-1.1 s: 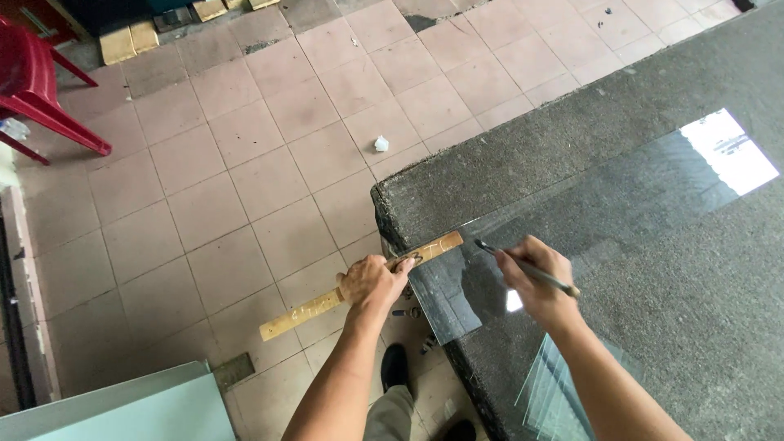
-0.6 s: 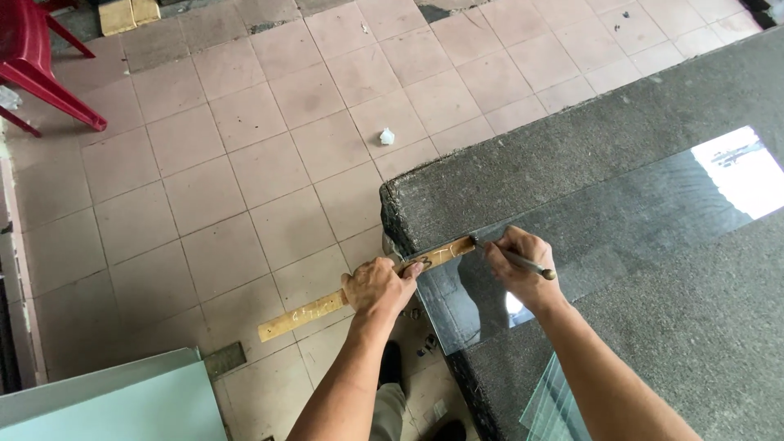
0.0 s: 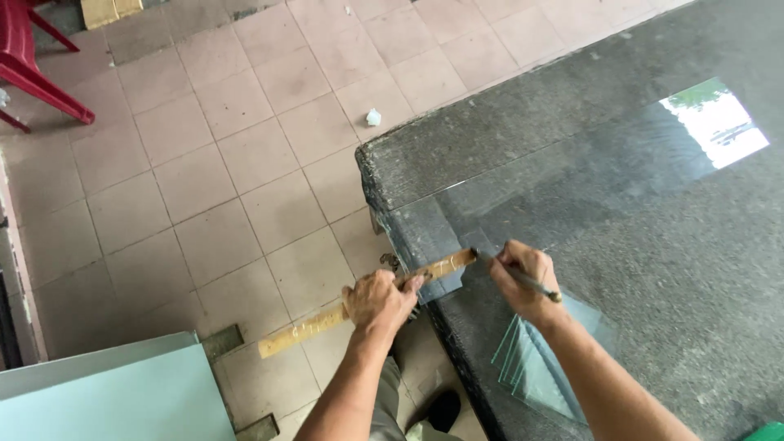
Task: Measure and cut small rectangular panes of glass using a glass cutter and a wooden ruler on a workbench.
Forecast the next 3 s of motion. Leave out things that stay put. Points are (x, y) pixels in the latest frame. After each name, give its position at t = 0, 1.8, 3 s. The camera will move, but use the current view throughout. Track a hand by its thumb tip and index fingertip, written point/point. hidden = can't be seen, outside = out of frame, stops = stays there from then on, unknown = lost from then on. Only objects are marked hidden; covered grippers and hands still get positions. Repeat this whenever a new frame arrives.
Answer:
wooden ruler: (366, 304) (363, 282) (349, 260)
glass cutter: (518, 276) (594, 367) (488, 223)
left hand: (420, 277)/(395, 288) (405, 245)/(394, 267) (396, 233)/(376, 247)
right hand: (493, 262)/(506, 268) (590, 353)/(591, 355) (464, 215)/(475, 220)

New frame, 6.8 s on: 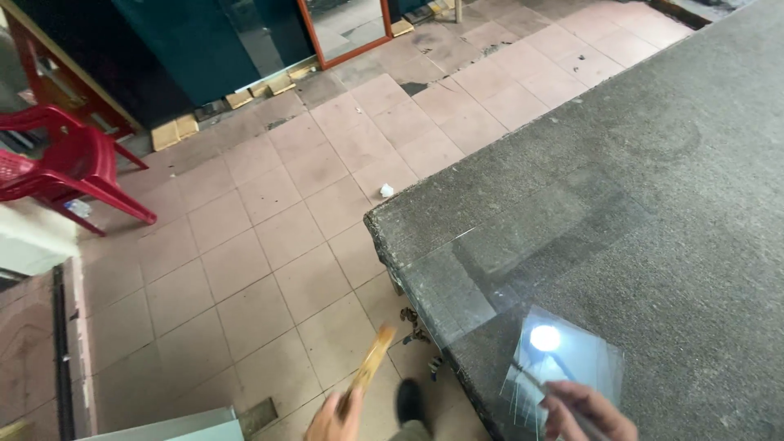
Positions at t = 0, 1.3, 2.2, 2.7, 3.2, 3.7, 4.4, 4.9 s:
wooden ruler: (363, 380) (360, 304) (360, 304) (383, 354) (403, 320) (328, 355) (381, 309) (360, 301)
glass cutter: hidden (480, 248) (477, 251) (517, 302) (567, 320) (505, 311) (665, 419) (557, 275)
clear glass strip: (533, 251) (533, 251) (533, 251) (533, 251) (533, 251) (498, 275) (499, 266) (499, 266)
left hand: (355, 397)/(354, 394) (399, 276)/(383, 289) (401, 278)/(386, 293) (427, 326)/(411, 341) (435, 313)/(412, 331) (345, 340)/(346, 345) (384, 298)/(382, 322) (396, 275)/(381, 293)

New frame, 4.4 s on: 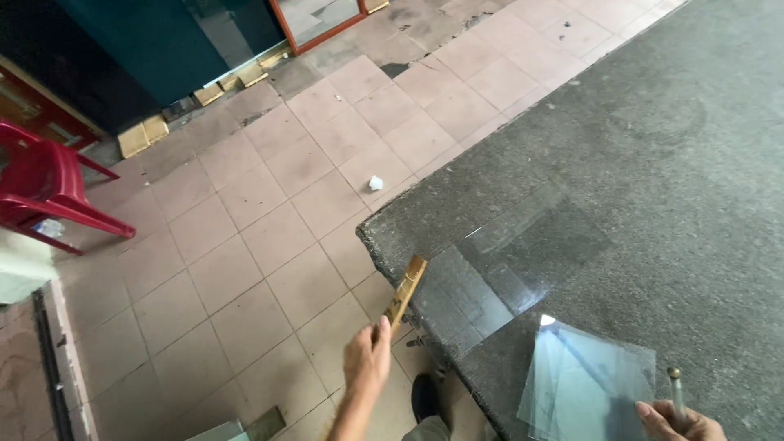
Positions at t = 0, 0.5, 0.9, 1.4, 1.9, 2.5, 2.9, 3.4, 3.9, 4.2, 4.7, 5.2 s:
wooden ruler: (386, 328) (363, 321) (360, 320) (362, 318) (385, 364) (403, 356) (337, 368) (404, 347) (386, 298) (347, 319) (352, 306) (351, 310)
glass cutter: (679, 410) (569, 287) (480, 264) (478, 260) (516, 308) (572, 310) (519, 311) (615, 408) (671, 388) (556, 303) (474, 253) (468, 259)
clear glass strip: (508, 269) (508, 269) (508, 269) (508, 269) (508, 269) (508, 269) (474, 277) (476, 293) (473, 285) stops
left hand: (389, 319)/(388, 341) (399, 291)/(385, 310) (398, 291)/(382, 306) (397, 288)/(383, 303) (424, 331)/(411, 343) (427, 322)/(410, 338) (355, 352)/(354, 356) (432, 344)/(421, 352) (405, 297)/(397, 305) (380, 287)/(371, 308) (389, 278)/(373, 294) (390, 282)/(375, 302)
right hand: (638, 406)/(643, 415) (547, 281)/(537, 287) (458, 262)/(464, 261) (456, 258)/(465, 260) (491, 304)/(503, 303) (551, 309)/(534, 301) (518, 312)/(507, 284) (591, 406)/(587, 412) (649, 359)/(638, 367) (524, 294)/(518, 294) (451, 251)/(459, 256) (446, 256)/(457, 258)

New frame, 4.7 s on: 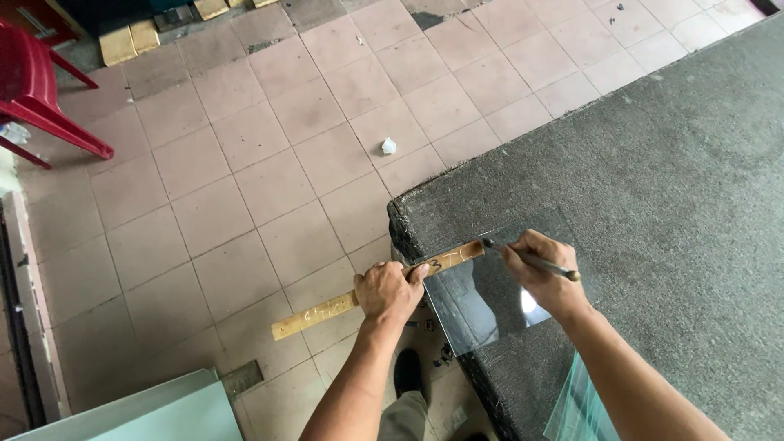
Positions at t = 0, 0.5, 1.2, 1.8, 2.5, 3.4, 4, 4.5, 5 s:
wooden ruler: (379, 290) (378, 295) (418, 385) (365, 346) (407, 319) (380, 290) (382, 291) (382, 288) (381, 295)
glass cutter: (534, 260) (524, 264) (581, 366) (538, 340) (701, 422) (522, 250) (543, 256) (528, 250) (532, 260)
clear glass strip: (506, 279) (506, 279) (506, 279) (479, 286) (484, 291) stops
left hand: (425, 266)/(403, 280) (427, 272)/(405, 291) (468, 361)/(442, 368) (387, 324)/(383, 325) (420, 305)/(412, 323) (421, 266)/(404, 278) (423, 266)/(404, 280) (424, 266)/(403, 279) (426, 274)/(410, 287)
right hand: (507, 252)/(515, 260) (498, 256)/(510, 261) (552, 355)/(566, 357) (542, 321)/(527, 289) (674, 424)/(678, 421) (510, 268)/(531, 261) (516, 244)/(517, 243) (501, 240)/(510, 250) (509, 253)/(521, 261)

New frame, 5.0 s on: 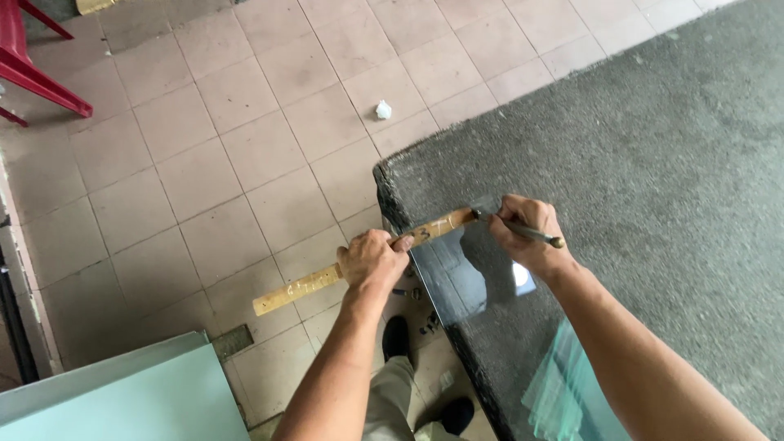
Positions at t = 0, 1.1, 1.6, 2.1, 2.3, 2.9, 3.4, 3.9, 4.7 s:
wooden ruler: (364, 261) (447, 335) (611, 380) (563, 348) (618, 341) (696, 424) (618, 336) (660, 335) (660, 335)
glass cutter: (519, 229) outside outside outside outside outside outside outside outside
clear glass strip: (470, 263) hidden hidden outside outside hidden hidden hidden hidden
left hand: (410, 241)/(394, 254) (443, 295)/(432, 297) (520, 355)/(515, 356) (507, 352)/(508, 357) (549, 364)/(548, 370) (582, 365)/(557, 355) (550, 294)/(514, 256) (596, 404)/(538, 361) (617, 408)/(575, 373)
right hand: (496, 221)/(508, 230) (649, 381)/(628, 385) outside outside outside outside outside (629, 414)/outside (649, 440)/(643, 406)

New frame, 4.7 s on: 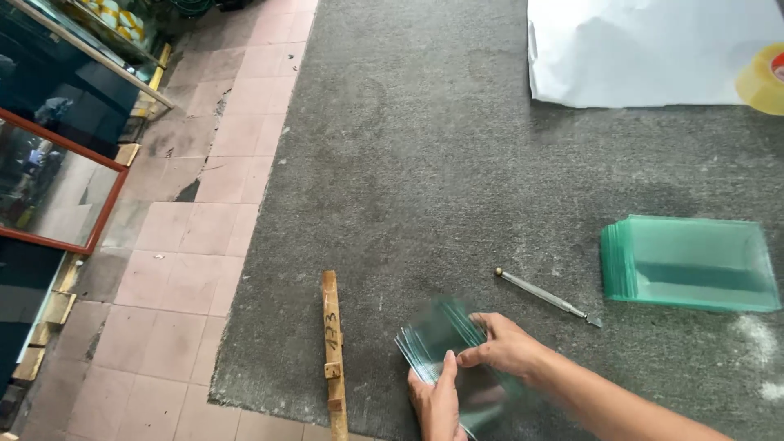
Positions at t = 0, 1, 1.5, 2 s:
stack of small clear glass panes: (456, 365) (473, 352) (462, 348) (543, 323)
left hand: (451, 356)/(430, 355) (447, 366)/(429, 307) (440, 357)/(431, 328) (525, 302)/(516, 281)
right hand: (461, 364)/(463, 334) (554, 405)/(593, 331) (504, 364)/(511, 324) (606, 344)/(591, 315)

